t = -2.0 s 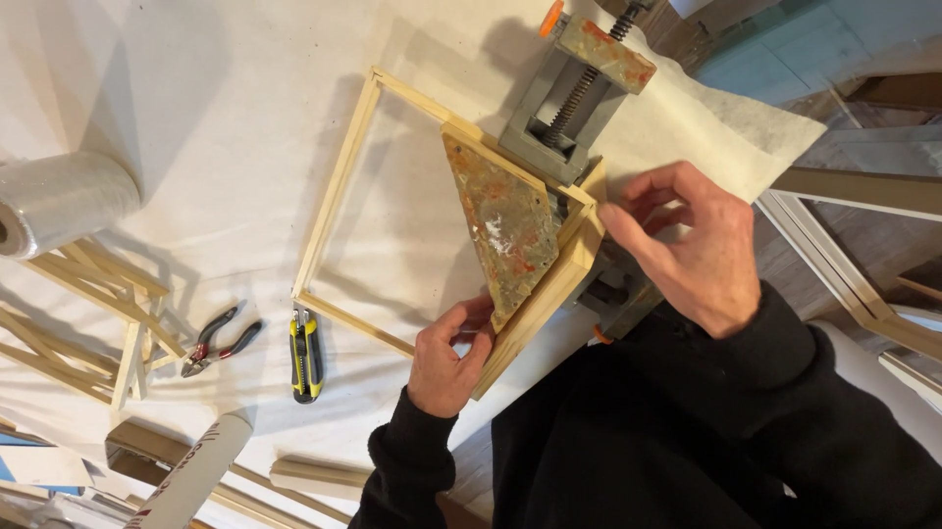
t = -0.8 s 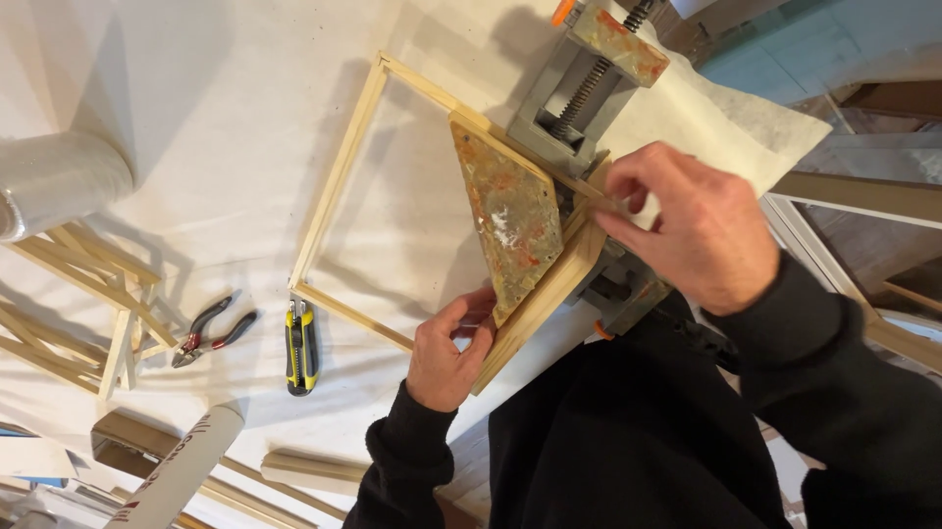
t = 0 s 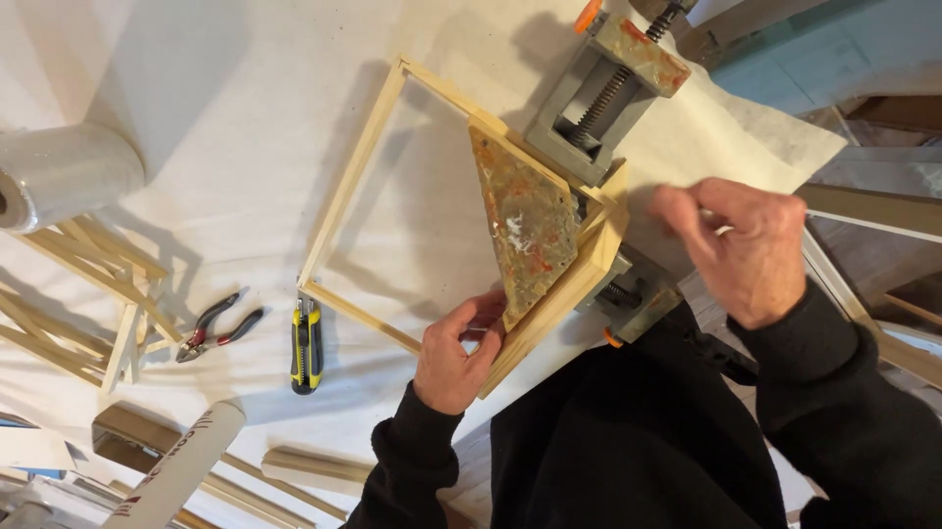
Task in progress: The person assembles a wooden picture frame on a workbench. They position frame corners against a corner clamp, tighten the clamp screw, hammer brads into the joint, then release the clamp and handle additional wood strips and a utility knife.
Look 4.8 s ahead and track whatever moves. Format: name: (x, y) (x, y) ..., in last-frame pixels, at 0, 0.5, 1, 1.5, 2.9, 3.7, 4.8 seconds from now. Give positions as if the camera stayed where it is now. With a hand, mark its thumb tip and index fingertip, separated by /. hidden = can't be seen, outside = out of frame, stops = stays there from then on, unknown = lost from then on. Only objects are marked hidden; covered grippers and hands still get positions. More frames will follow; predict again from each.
light wooden picture frame: (453, 220) (457, 221) (455, 227) (451, 231) (450, 218) (438, 241) (438, 241)
small strip of metal brads: hidden hidden hidden hidden hidden (461, 442) (441, 435)
black clamp screw handle: (721, 356) hidden hidden hidden (703, 356) (722, 350) (684, 368)
thick mitred wood strip: (556, 303) (557, 303) (554, 305) (549, 307) (549, 306) (531, 320) (531, 320)
left hand: (496, 326)/(501, 292) (494, 328)/(500, 292) (495, 328)/(502, 293) (492, 328)/(497, 296) (489, 326)/(496, 291) (753, 337)/(745, 326) (455, 440)/(428, 439)
right hand: (665, 205)/(673, 218) (630, 222)/(651, 201) (664, 251)/(683, 228) (666, 196)/(681, 186) (716, 344)/(680, 343) (743, 7)/outside unknown

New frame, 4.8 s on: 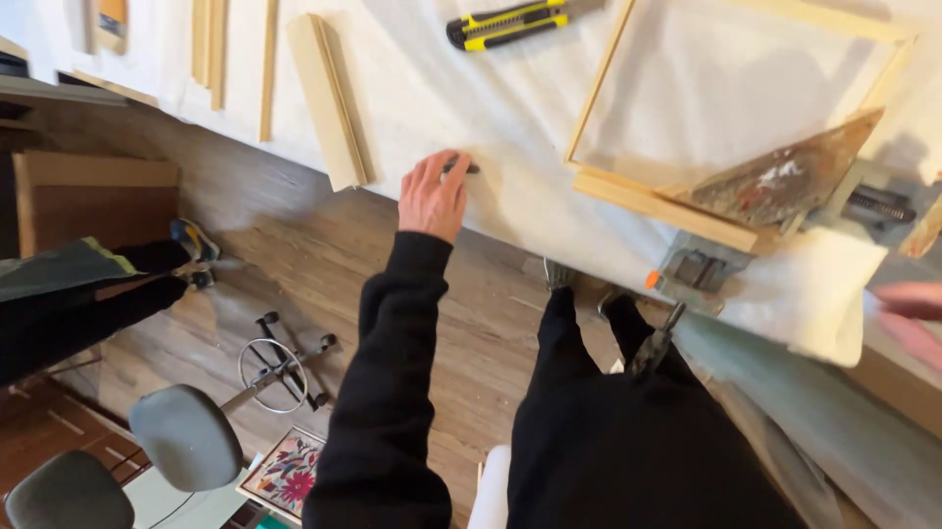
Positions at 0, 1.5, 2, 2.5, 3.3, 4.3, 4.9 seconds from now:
small strip of metal brads: (461, 168) (515, 329) (460, 193) (433, 180) stops
left hand: (460, 184)/(460, 154) (505, 328)/(514, 323) (475, 198)/(473, 186) (492, 280)/(483, 264) (520, 332)/(504, 314) (724, 418)/(726, 406) (765, 309)/(778, 299)

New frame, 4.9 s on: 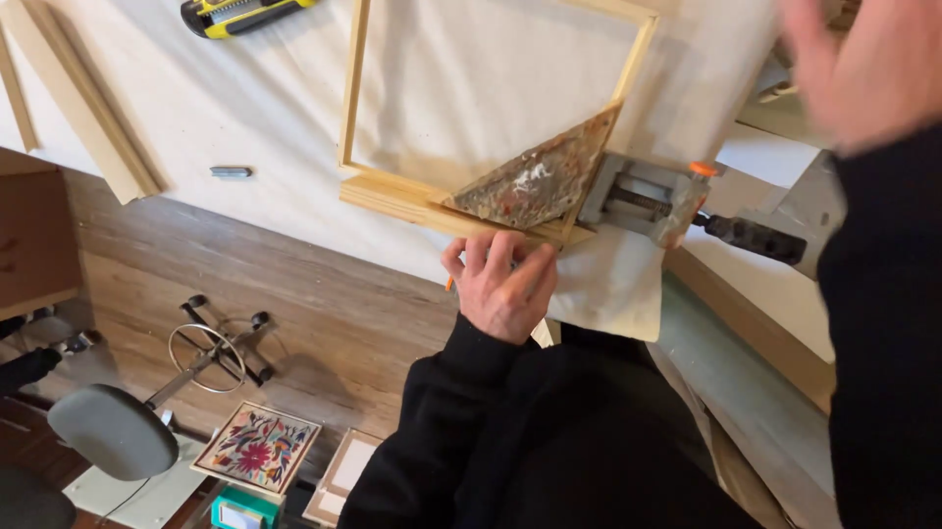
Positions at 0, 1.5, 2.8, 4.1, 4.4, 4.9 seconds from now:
wooden-handled hammer: hidden (594, 161) (622, 305) (635, 315) (669, 344) (624, 304)
left hand: (548, 261)/(550, 250) (557, 237)/(552, 222) (558, 237)/(557, 229) (545, 243)/(539, 232) (545, 242)/(531, 194) (543, 236)/(525, 185)
right hand: (762, 48)/(799, 20) (585, 213)/(608, 208) (631, 381)/(647, 329) (640, 399)/(662, 348) (659, 428)/(677, 391) (626, 402)/(650, 368)

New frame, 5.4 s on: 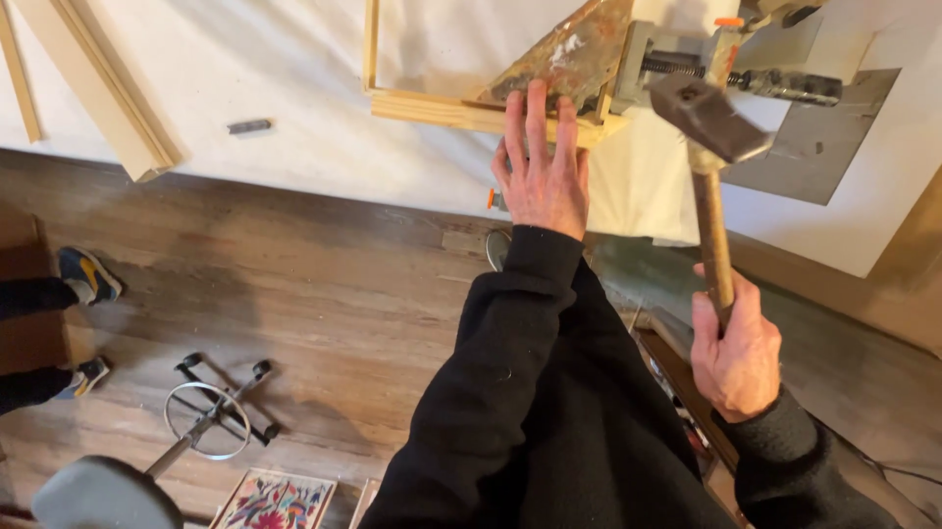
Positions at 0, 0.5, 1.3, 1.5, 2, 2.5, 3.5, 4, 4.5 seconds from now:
wooden-handled hammer: (709, 206) (658, 214) (685, 206) (690, 209) (717, 193) outside outside stops
black clamp screw handle: hidden hidden hidden hidden hidden (508, 298) (531, 271) (527, 301) (522, 282)
black clamp screw handle: (795, 87) (795, 87) (795, 87) (795, 87) (795, 87) (795, 87) (796, 103) (850, 49) (834, 33)
left hand: (582, 158)/(566, 103) (582, 160)/(567, 108) (578, 153)/(566, 108) (580, 155)/(565, 104) (579, 159)/(564, 103) (532, 307)/(486, 280) (550, 285)/(537, 279) (511, 285)/(537, 302) (505, 287)/(523, 285)
right hand: (692, 299)/(708, 266) (690, 298)/(701, 266) (690, 291)/(703, 262) (696, 289)/(709, 264) (713, 291)/(721, 268) outside (783, 122)/(780, 125) (798, 110)/(818, 90) (790, 129)/(814, 85)

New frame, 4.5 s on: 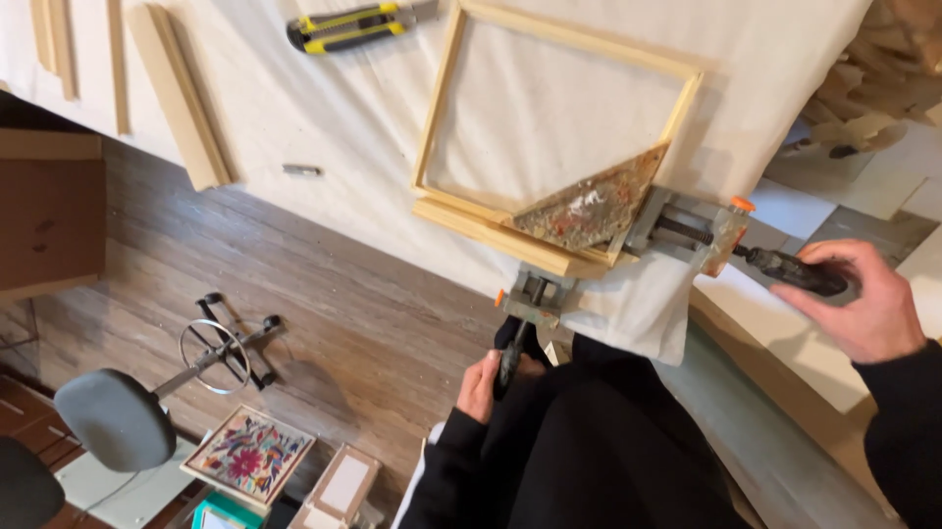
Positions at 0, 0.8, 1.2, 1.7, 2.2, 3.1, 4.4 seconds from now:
light wooden picture frame: (548, 132) (548, 132) (550, 147) (531, 136) (338, 330) (199, 474) outside
paint-stained triangular plate: (596, 206) (573, 204) (545, 137) stops
black clamp screw handle: (508, 367) (507, 387) (506, 404) stops
black clamp screw handle: (802, 272) (823, 289) stops
left hand: (495, 360)/(513, 359) (560, 253)/(504, 165) (533, 202)/(493, 119) (481, 248)/(476, 203) (205, 325)/(149, 296) (137, 514)/outside unknown
right hand: (784, 293)/(815, 259) (753, 211)/(766, 179) (683, 110)/(706, 73) (707, 71)/(702, 62) (464, 350)/(484, 235) unknown

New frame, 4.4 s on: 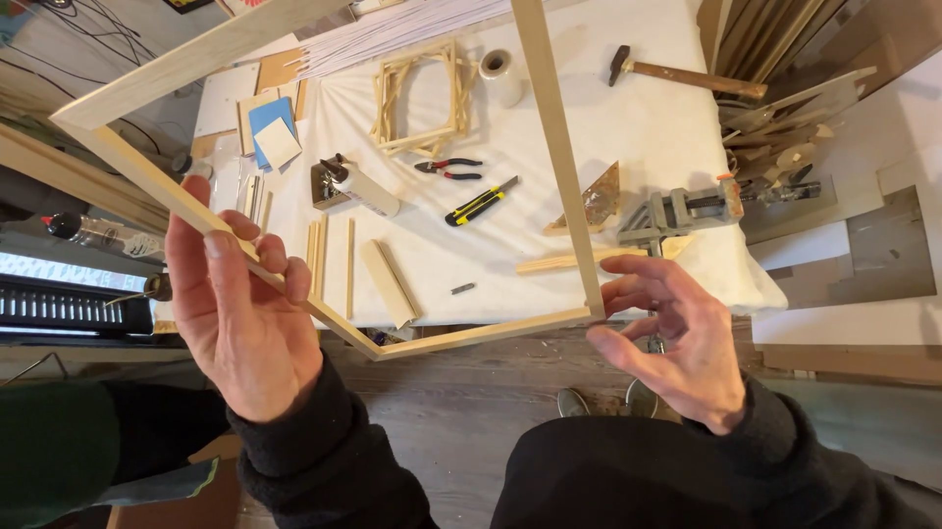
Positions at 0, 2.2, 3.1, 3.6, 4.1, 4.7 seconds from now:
light wooden picture frame: (361, 169) (472, 106) stops
yellow and black utility knife: (478, 204) (478, 204) (563, 242) (785, 299) stops
thick mitred wood strip: (574, 262) (574, 262) (574, 262) (574, 262) (651, 250) (645, 254)
left hand: (218, 241)/(195, 193) (418, 100)/(403, 101) (569, 275)/(558, 265) (764, 338)/(751, 319) (695, 300)/(713, 276) (694, 300)/(709, 276)
right hand: (595, 331)/(611, 262) (732, 365)/(728, 358) (731, 349)/(735, 313) (747, 324)/(767, 287) (768, 312)/(754, 291) (787, 295)/(752, 289)

